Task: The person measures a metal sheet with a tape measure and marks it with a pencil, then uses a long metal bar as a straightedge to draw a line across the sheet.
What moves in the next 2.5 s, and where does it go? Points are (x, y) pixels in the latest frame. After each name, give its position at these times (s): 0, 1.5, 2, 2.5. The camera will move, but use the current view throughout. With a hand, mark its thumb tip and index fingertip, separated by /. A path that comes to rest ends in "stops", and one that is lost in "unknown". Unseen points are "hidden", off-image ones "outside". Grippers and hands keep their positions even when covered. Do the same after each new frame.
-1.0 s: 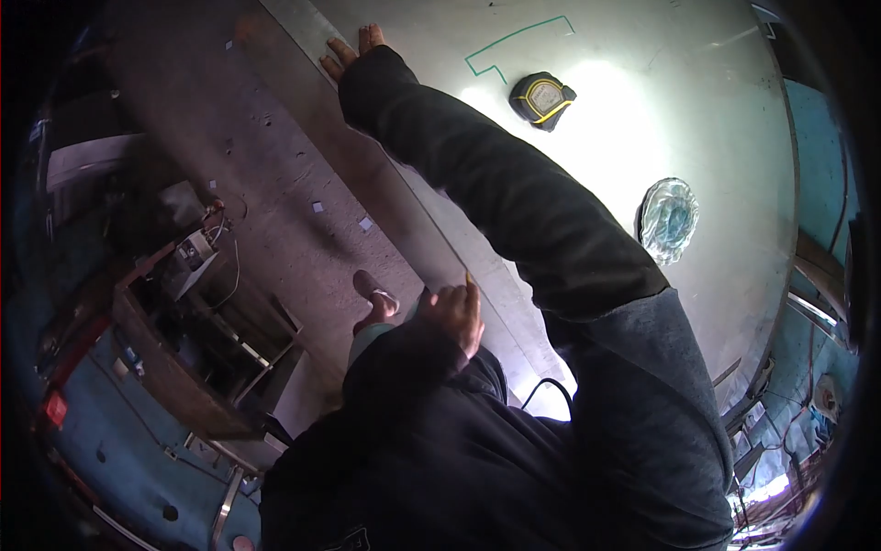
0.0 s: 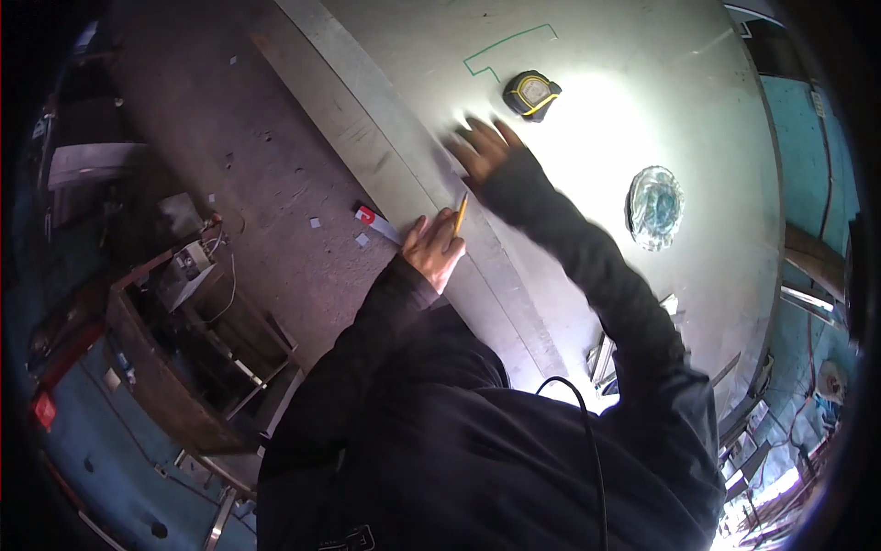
yellow pencil: (460, 215) (478, 284) (474, 354) (196, 147)
left hand: (458, 249)/(454, 246) (490, 290)/(476, 292) (494, 359)/(494, 347) (214, 122)/(219, 122)

